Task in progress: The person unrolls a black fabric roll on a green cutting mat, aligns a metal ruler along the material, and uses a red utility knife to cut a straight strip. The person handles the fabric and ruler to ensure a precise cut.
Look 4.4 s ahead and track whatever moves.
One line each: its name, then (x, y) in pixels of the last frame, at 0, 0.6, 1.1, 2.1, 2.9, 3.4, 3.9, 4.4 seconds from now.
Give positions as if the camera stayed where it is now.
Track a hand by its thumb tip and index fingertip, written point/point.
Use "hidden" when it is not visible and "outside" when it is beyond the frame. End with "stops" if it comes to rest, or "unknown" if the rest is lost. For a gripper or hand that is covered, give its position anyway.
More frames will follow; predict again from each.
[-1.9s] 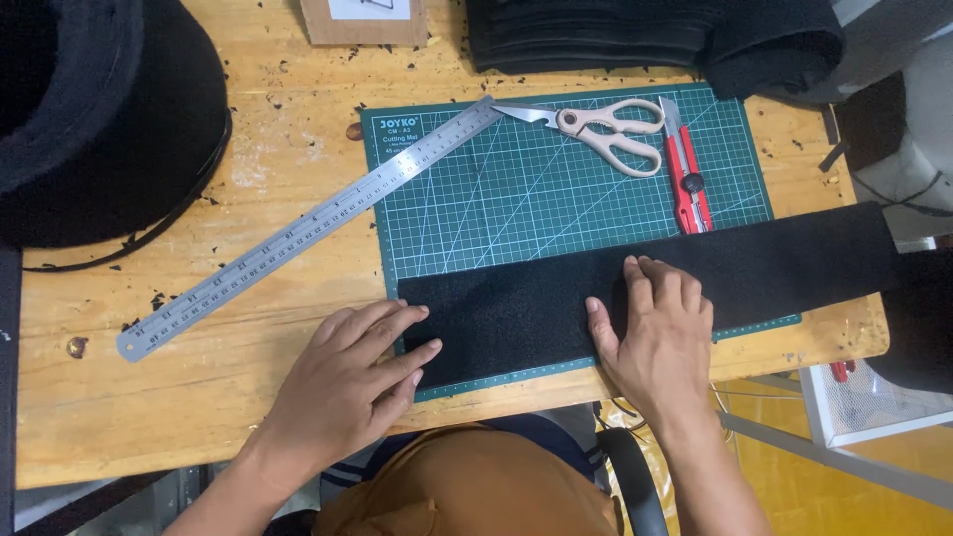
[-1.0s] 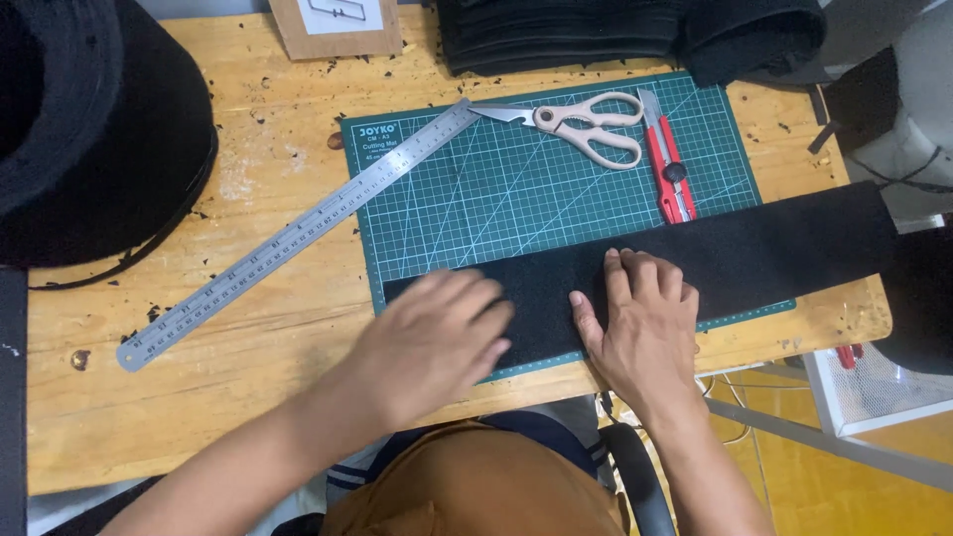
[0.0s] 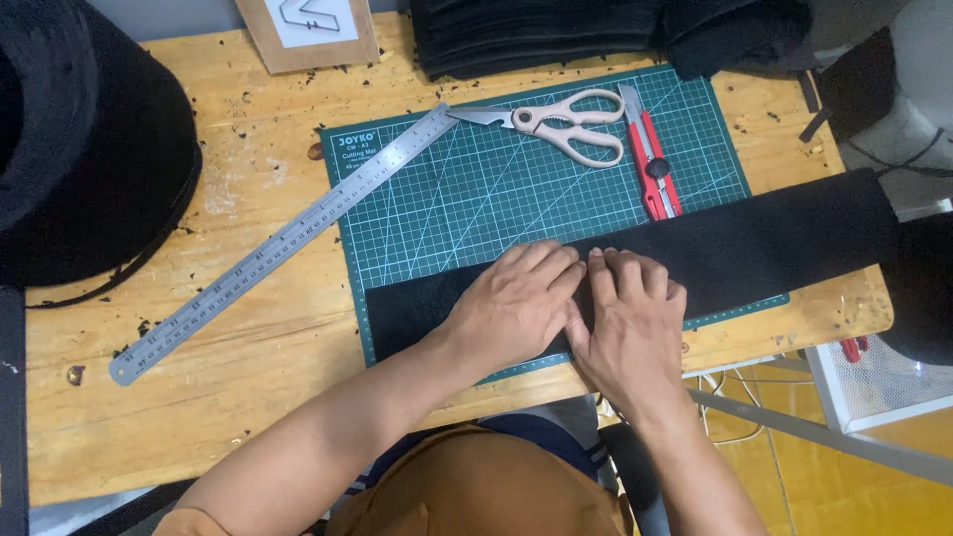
metal ruler: (284, 243) (284, 243) (284, 243) (284, 243) (279, 245) (280, 239) (269, 239) (474, 118)
left hand: (568, 298)/(584, 271) (576, 306)/(586, 275) (577, 310)/(590, 269) (575, 308)/(590, 270) (585, 291)/(562, 307) (586, 282)/(568, 296) (588, 289)/(576, 300) (574, 310)/(584, 273)
right hand: (563, 302)/(592, 256) (592, 296)/(593, 260) (620, 297)/(597, 260) (629, 294)/(599, 259) (388, 198)/(375, 176) (358, 200)/(348, 182) (326, 197)/(314, 203) (585, 298)/(589, 212)

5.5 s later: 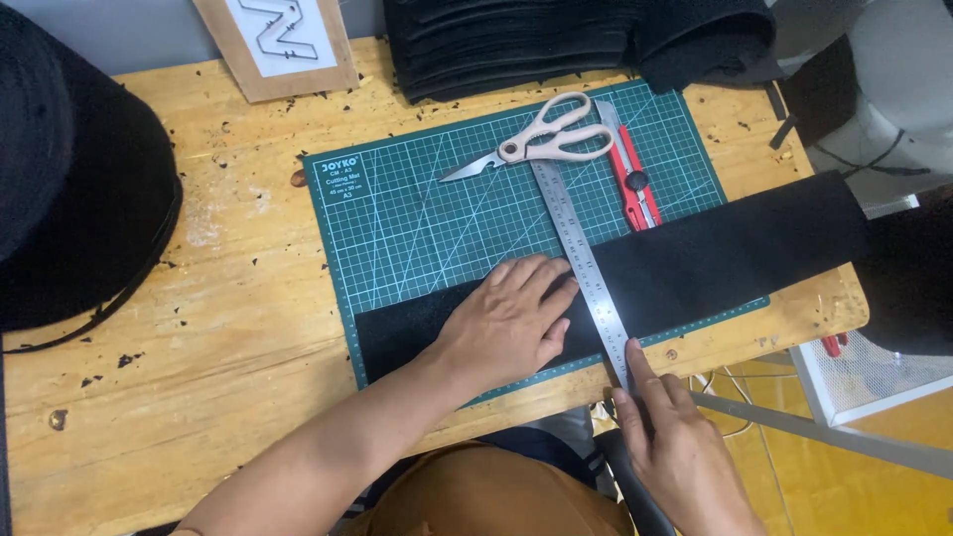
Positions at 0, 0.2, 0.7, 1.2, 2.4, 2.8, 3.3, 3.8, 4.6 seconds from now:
metal ruler: (609, 331) (608, 337) (600, 340) (600, 344) (584, 343) (582, 345) (585, 344) (601, 343) (606, 342)
right hand: (614, 404)/(629, 341) (607, 405)/(625, 340) (598, 405)/(618, 341) (598, 419)/(632, 358) (605, 432)/(624, 379) (602, 430)/(622, 377) (604, 429)/(627, 375) (666, 344)/(670, 321) (684, 179)/(711, 161)

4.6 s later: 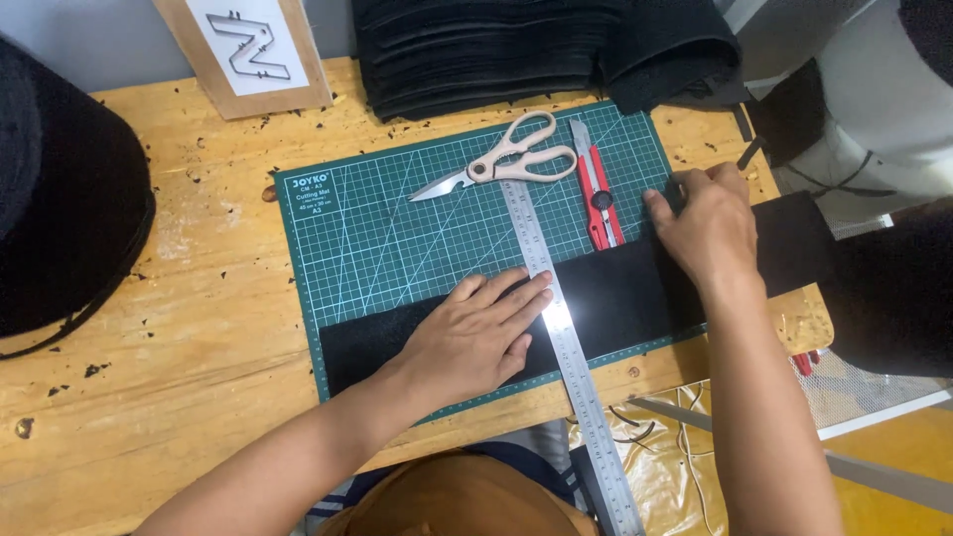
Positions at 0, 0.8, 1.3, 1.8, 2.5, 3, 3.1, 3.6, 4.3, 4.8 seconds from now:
left hand: (522, 340)/(552, 294) (521, 340)/(553, 294) (521, 341)/(553, 295) (523, 341)/(550, 297) (530, 340)/(550, 293) (528, 342)/(550, 294) (530, 341)/(551, 294) (529, 341)/(548, 295) (529, 340)/(549, 294) (573, 361)/(551, 286)
right hand: (651, 200)/(679, 183) (652, 199)/(678, 183) (652, 200)/(679, 183) (649, 200)/(675, 186) (590, 395)/(602, 353) (558, 413)/(582, 357) (560, 412)/(581, 358) (562, 408)/(582, 360) stops

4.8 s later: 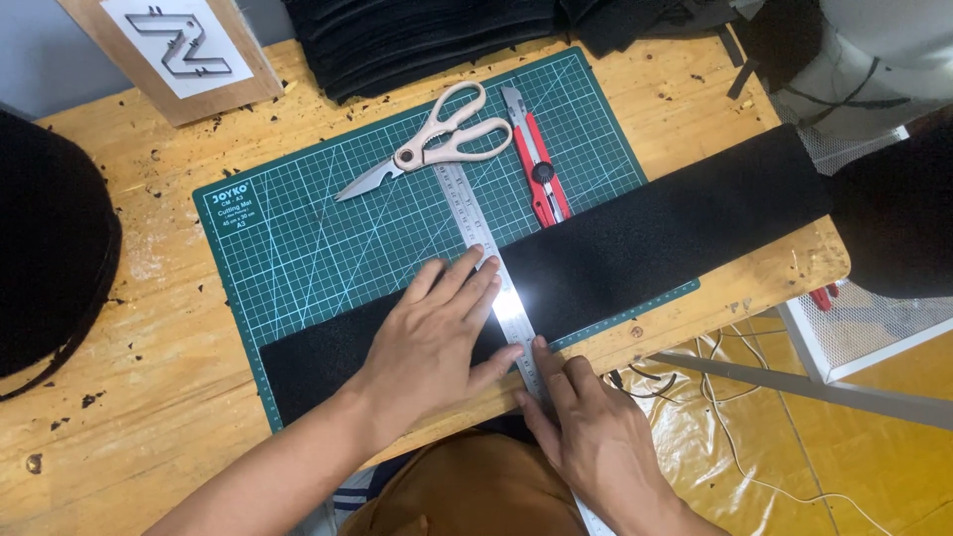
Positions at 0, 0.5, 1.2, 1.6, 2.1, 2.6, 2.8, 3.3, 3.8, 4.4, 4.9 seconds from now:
red utility knife: (536, 161) (536, 161) (536, 161) (536, 161) (536, 161) (536, 161) (535, 157) (550, 112) (559, 286) (537, 311) (534, 309)
right hand: (522, 393)/(538, 339) (552, 416)/(556, 385) (549, 415)/(554, 389) (548, 414)/(555, 390) (554, 415)/(555, 390) (562, 262)/(577, 243) (527, 185)/(565, 155) (539, 141)/(567, 120) (553, 329)/(572, 260) (532, 353)/(542, 289) (528, 353)/(535, 288)

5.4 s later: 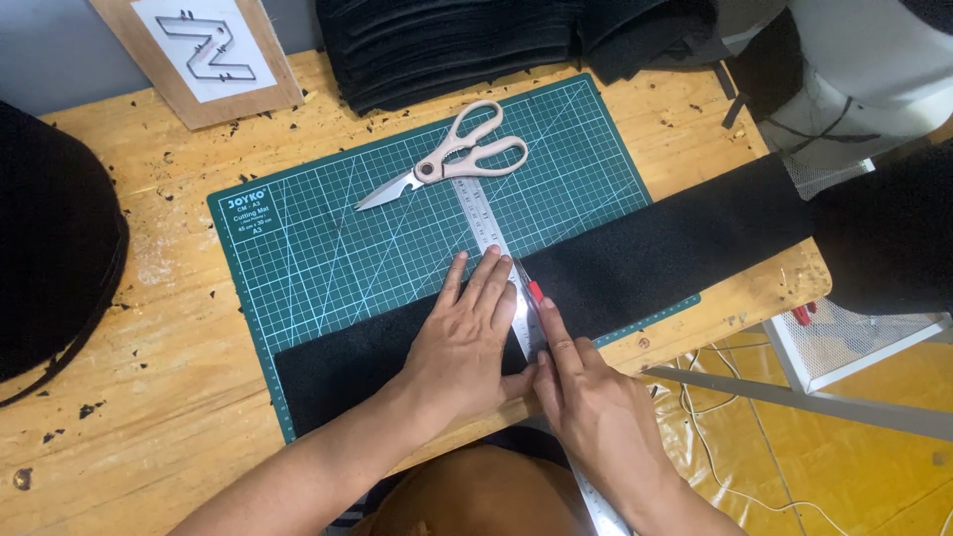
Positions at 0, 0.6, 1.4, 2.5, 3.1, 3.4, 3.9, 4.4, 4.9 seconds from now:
red utility knife: (548, 320) (549, 323) (556, 345) (587, 413) (599, 431) (573, 348) (553, 318) (551, 321) (562, 356)
right hand: (541, 366)/(546, 302) (539, 371)/(547, 306) (545, 392)/(557, 328) (577, 457)/(586, 401) (595, 485)/(603, 425) (563, 404)/(581, 339) (545, 363)/(552, 300) (544, 367)/(550, 303) (553, 404)/(564, 340)

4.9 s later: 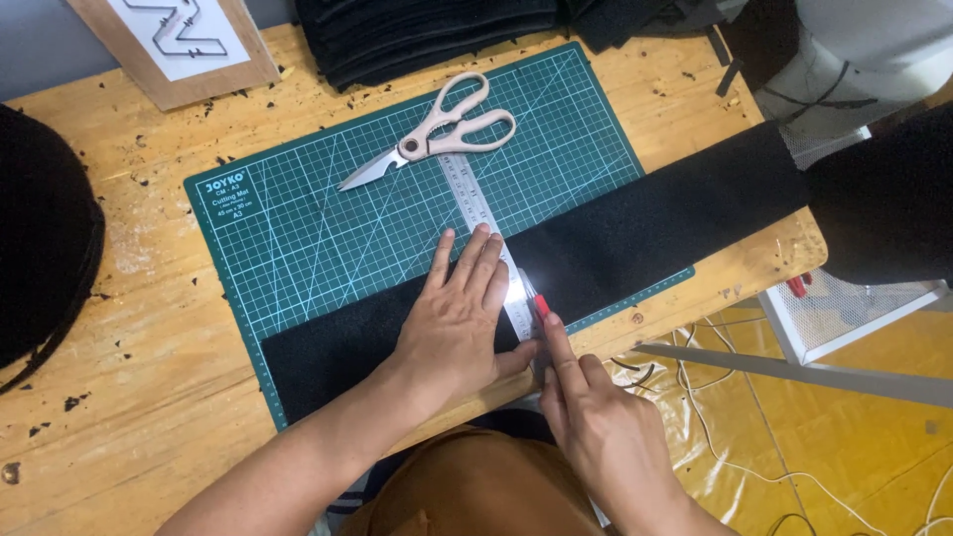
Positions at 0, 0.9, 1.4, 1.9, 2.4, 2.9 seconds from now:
red utility knife: (554, 333) (585, 399) (595, 381) (546, 294) stops
right hand: (546, 383)/(556, 318) (575, 448)/(584, 386) (593, 441)/(606, 369) (540, 341)/(545, 276) stops

